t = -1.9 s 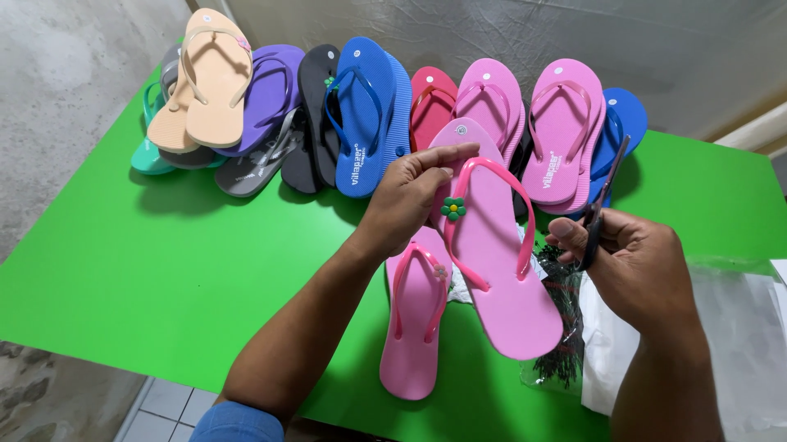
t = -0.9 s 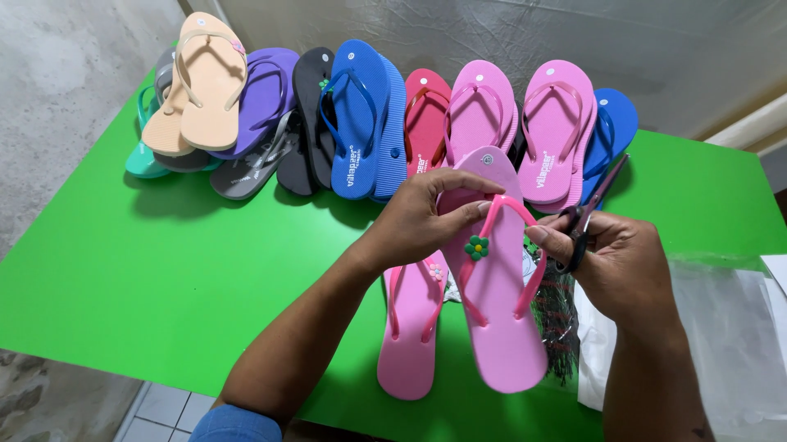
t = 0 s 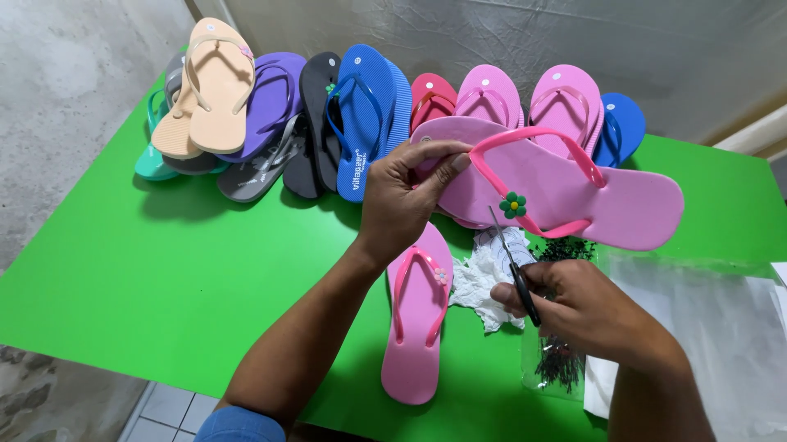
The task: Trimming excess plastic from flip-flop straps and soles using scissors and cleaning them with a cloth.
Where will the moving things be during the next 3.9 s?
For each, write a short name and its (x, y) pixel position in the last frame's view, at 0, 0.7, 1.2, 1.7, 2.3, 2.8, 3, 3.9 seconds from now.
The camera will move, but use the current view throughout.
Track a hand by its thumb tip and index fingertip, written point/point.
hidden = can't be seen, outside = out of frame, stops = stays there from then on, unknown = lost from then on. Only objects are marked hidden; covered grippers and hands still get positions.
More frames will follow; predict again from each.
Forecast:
pink flip-flop with green flower: (547, 187) (538, 189) (522, 186) (519, 177) (516, 183) (492, 176) (470, 214) (471, 292)
black-handled scissors: (515, 270) (512, 246) (509, 242) (512, 244) (514, 245) (511, 274) (595, 240) (522, 223)
left hand: (464, 164)/(467, 147) (474, 174)/(474, 154) (466, 175)/(468, 155) (464, 182)/(467, 163) (463, 187)/(465, 170) (423, 156)/(436, 117) (432, 150)/(419, 117) (436, 165)/(462, 183)
right hand: (492, 291)/(535, 320) (496, 253)/(506, 284) (494, 256)/(509, 272) (491, 258)/(517, 260) (491, 264)/(521, 264) (493, 298)/(551, 292) (570, 281)/(565, 282) (480, 255)/(488, 240)

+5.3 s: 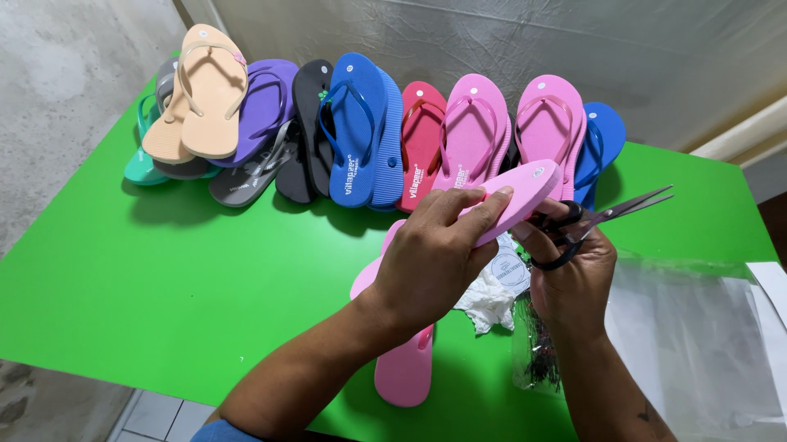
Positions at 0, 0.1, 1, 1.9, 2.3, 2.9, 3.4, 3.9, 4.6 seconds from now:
pink flip-flop with green flower: (473, 223) (478, 224) (447, 311) (448, 306) (447, 306) (448, 306) (447, 306) (450, 288) (454, 274)
black-handled scissors: (588, 221) (589, 223) (590, 210) (532, 245) (532, 245) (537, 239) (530, 240) (558, 231) (543, 256)
left hand: (486, 225)/(506, 193) (491, 230)/(511, 196) (476, 226)/(506, 223) (464, 223)/(492, 217) (465, 221)/(491, 217) (463, 220)/(493, 213) (463, 219)/(490, 213) (497, 231)/(504, 210) (502, 237)/(510, 225)
right hand: (509, 223)/(531, 201) (512, 223)/(532, 207) (561, 216)/(551, 241) (536, 271)/(572, 261) (531, 277)/(569, 265) (539, 273)/(572, 252) (529, 273)/(562, 258) (549, 257)/(579, 257) (531, 290)/(573, 278)

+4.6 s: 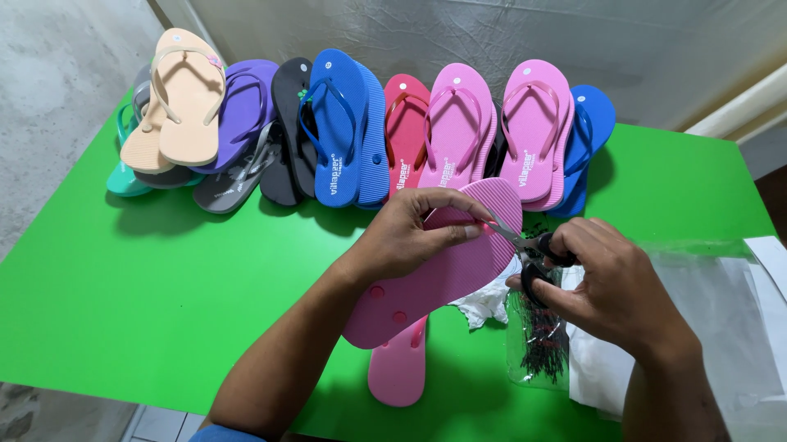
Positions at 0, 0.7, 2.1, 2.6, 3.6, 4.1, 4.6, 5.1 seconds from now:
pink flip-flop with green flower: (437, 273) (440, 271) (525, 218) (538, 207) (490, 256) (491, 267) (492, 270) (480, 268)
black-handled scissors: (529, 249) (527, 251) (657, 187) (680, 185) (600, 204) (627, 202) (633, 199) (634, 208)
left hand: (483, 233)/(492, 220) (481, 232)/(486, 219) (460, 183)/(478, 186) (466, 213)/(482, 193) (512, 258)/(483, 154) (518, 301)/(508, 171) (517, 304)/(529, 205) (485, 227)/(492, 208)
right hand: (518, 284)/(560, 270) (531, 280)/(563, 273) (605, 197)/(612, 194) (640, 189)/(633, 188) (557, 225)/(560, 228) (588, 214)/(571, 215) (598, 224)/(569, 207) (588, 228)/(570, 227)

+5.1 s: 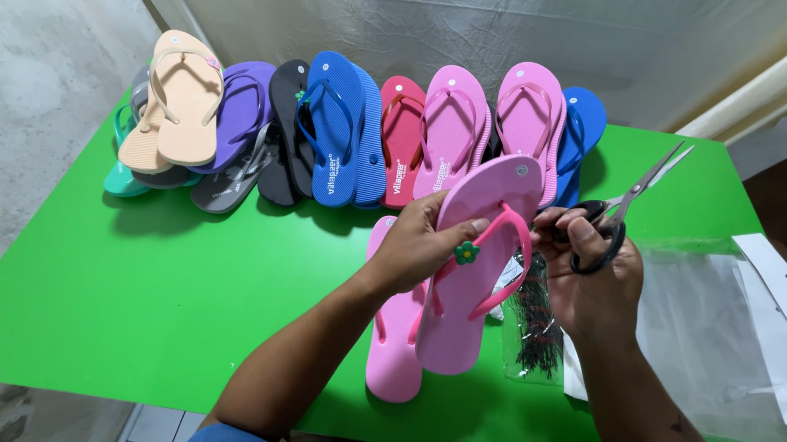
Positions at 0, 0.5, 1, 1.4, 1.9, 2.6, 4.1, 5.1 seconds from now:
pink flip-flop with green flower: (475, 264) (471, 269) (466, 273) (469, 276) (464, 237) (408, 215) (312, 332) (312, 332)
pink flip-flop with pale pink flower: (393, 322) (393, 322) (393, 322) (393, 322) (393, 322) (393, 322) (393, 298) (415, 287)
black-handled scissors: (623, 204) (563, 218) (552, 223) (584, 224) (553, 221) (596, 218) (462, 268) (531, 262)
left hand: (480, 223)/(487, 205) (485, 232)/(489, 210) (478, 230)/(479, 220) (475, 229)/(477, 221) (456, 185)/(454, 174) (389, 143)/(407, 148) (413, 273)/(398, 278) (367, 232)/(363, 223)
right hand: (579, 224)/(562, 223) (514, 236)/(519, 214) (506, 245)/(527, 210) (524, 226)/(529, 217) (508, 243)/(512, 233) (587, 232)/(553, 274) (442, 291)/(468, 272) (495, 276)/(503, 281)

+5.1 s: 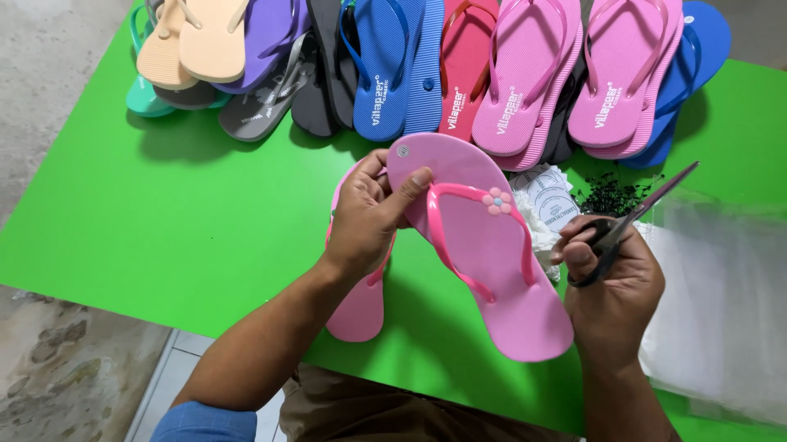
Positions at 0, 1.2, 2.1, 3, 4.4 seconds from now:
pink flip-flop with pale pink flower: (482, 243) (453, 198) (525, 192) (515, 209) (520, 195)
black-handled scissors: (623, 223) (499, 322) (487, 267) (504, 271) (484, 264)
left hand: (424, 173)/(417, 161) (387, 155)/(365, 140) (439, 195)/(428, 175) (445, 198)/(436, 176) (444, 198)/(429, 185)
right hand: (573, 236)/(580, 242) (472, 318)/(507, 311) (479, 286)/(491, 283) (497, 285)/(501, 287) (483, 286)/(478, 291)

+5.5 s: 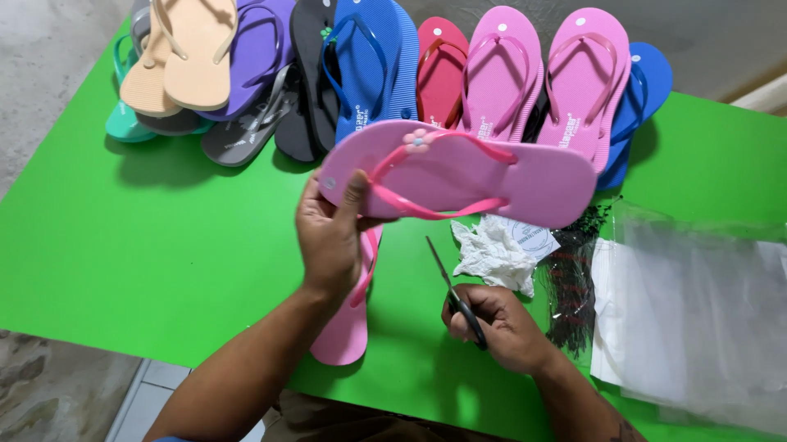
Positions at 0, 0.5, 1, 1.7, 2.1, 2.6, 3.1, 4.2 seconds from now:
pink flip-flop with pale pink flower: (455, 174) (384, 228) (416, 306) (416, 287) (410, 280) (425, 292) (469, 221) (460, 223)
black-handled scissors: (453, 292) (569, 253) (572, 235) (579, 233) (579, 233) (579, 233) (579, 233) hidden
crumpled white cloth: (492, 254) (492, 254) (492, 254) (491, 258) (471, 271) (514, 280) hidden (532, 179)
left hand: (356, 176)/(348, 158) (329, 149)/(330, 158) (427, 215)/(426, 205) (416, 208)/(410, 184) (418, 207)/(407, 179) (450, 223)/(436, 190) (502, 152)/(490, 125) (502, 137)/(496, 165)
right hand: (453, 321)/(452, 330) (539, 285)/(550, 297) (563, 246)/(575, 248) (505, 265)/(505, 249) (458, 265)/(479, 274) (529, 249)/(509, 264) (507, 163)/(501, 206) (541, 142)/(513, 160)

